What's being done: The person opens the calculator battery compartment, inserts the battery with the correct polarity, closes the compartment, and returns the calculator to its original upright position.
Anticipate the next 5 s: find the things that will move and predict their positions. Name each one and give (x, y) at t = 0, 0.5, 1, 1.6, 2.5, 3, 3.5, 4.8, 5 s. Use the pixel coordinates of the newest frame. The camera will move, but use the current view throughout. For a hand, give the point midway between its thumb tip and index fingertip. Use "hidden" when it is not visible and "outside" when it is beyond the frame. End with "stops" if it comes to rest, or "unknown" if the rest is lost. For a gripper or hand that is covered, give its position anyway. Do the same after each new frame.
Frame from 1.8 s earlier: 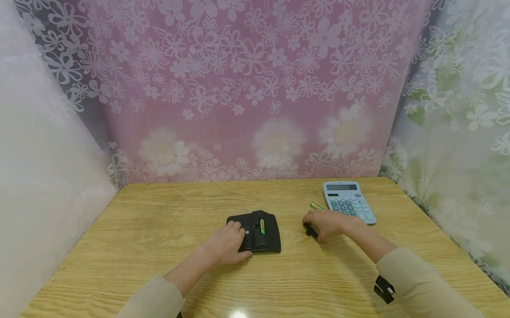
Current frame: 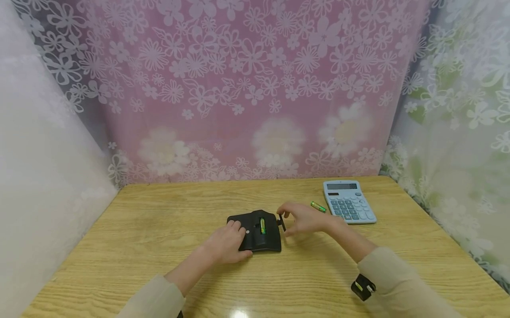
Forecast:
black battery cover: (282, 222) (272, 221) (263, 223) stops
right hand: (285, 222) (273, 221) (267, 224) stops

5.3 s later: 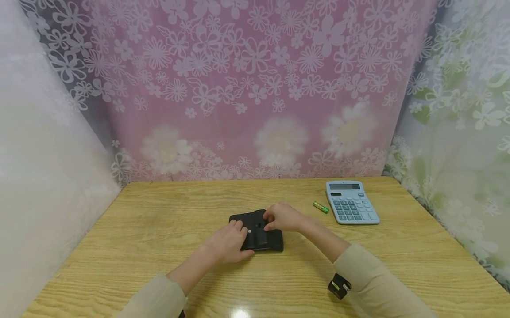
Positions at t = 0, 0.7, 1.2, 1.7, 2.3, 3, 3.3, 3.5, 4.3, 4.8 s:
black calculator: (257, 231) (257, 231) (257, 231) (257, 232) (257, 232) (256, 230) (256, 228) (256, 228) (261, 216) (271, 209)
black battery cover: (262, 225) (262, 227) (262, 227) (262, 227) (262, 228) (262, 225) (262, 223) (262, 222) (266, 207) hidden
left hand: (255, 242) (254, 243) (253, 245) (252, 244) (253, 243) (250, 240) (249, 238) (249, 237) (252, 226) (261, 222)
right hand: (269, 224) (275, 216) (282, 214) (282, 215) (282, 217) (286, 220) (285, 221) (285, 221) (289, 206) (297, 200)

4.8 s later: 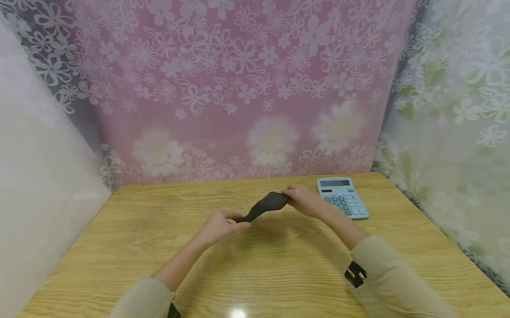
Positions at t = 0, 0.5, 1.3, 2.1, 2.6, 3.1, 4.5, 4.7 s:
black calculator: (262, 208) (272, 207) (298, 214) (332, 226) (349, 231) (365, 242) (368, 248) (368, 248)
left hand: (253, 221) (263, 218) (285, 225) (318, 231) (335, 241) unknown
right hand: (289, 198) (300, 199) (327, 201) (359, 208) (368, 211) (379, 222) (375, 226) (375, 226)

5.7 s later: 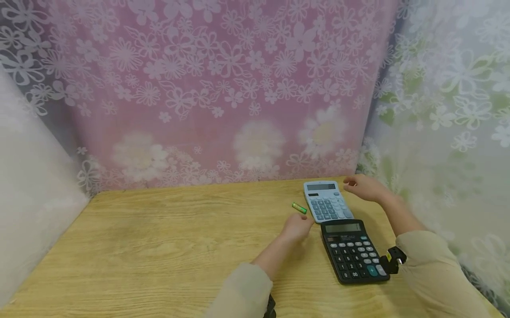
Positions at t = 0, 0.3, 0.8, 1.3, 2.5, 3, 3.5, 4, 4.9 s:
light blue calculator: (328, 201) (328, 201) (328, 201) (328, 203) (329, 203) (319, 191) (304, 187) (292, 188) (265, 195)
left hand: (315, 218) (319, 215) (323, 219) (321, 216) (319, 211) (304, 201) (285, 195) (266, 190) (242, 180)
right hand: (347, 184) (341, 175) (337, 176) (333, 178) unknown

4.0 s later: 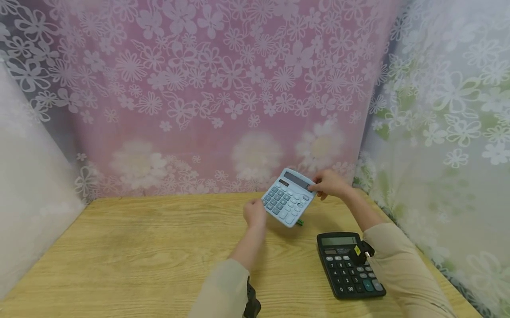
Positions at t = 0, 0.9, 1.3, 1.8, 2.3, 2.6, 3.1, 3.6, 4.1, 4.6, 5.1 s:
light blue calculator: (288, 197) (264, 203) (256, 203) (249, 200) (244, 208) (238, 215) (239, 220) (241, 223) (241, 230) (235, 237) (225, 243)
light blue battery cover: hidden hidden hidden hidden hidden hidden hidden (244, 213) (249, 225) (245, 232) (236, 238)
left hand: (263, 200) (239, 189) (231, 186) (224, 185) (223, 204) (226, 215) (229, 226) (227, 227) (226, 232) (220, 235) (211, 237)
right hand: (314, 190) (290, 206) (280, 207) (273, 204) (272, 206) (273, 210) (270, 209) (268, 205) (270, 209) (259, 222) (249, 227)

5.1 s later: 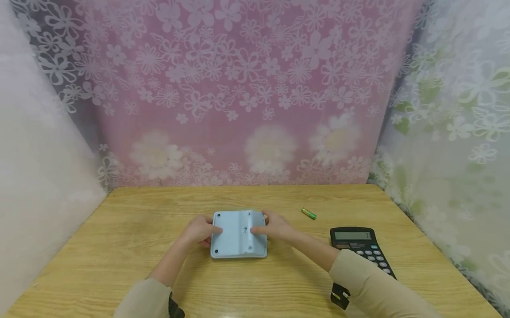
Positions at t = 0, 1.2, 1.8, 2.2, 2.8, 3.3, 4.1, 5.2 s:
left hand: (226, 228) (225, 234) (226, 236) (226, 236) (234, 240) (237, 247) stops

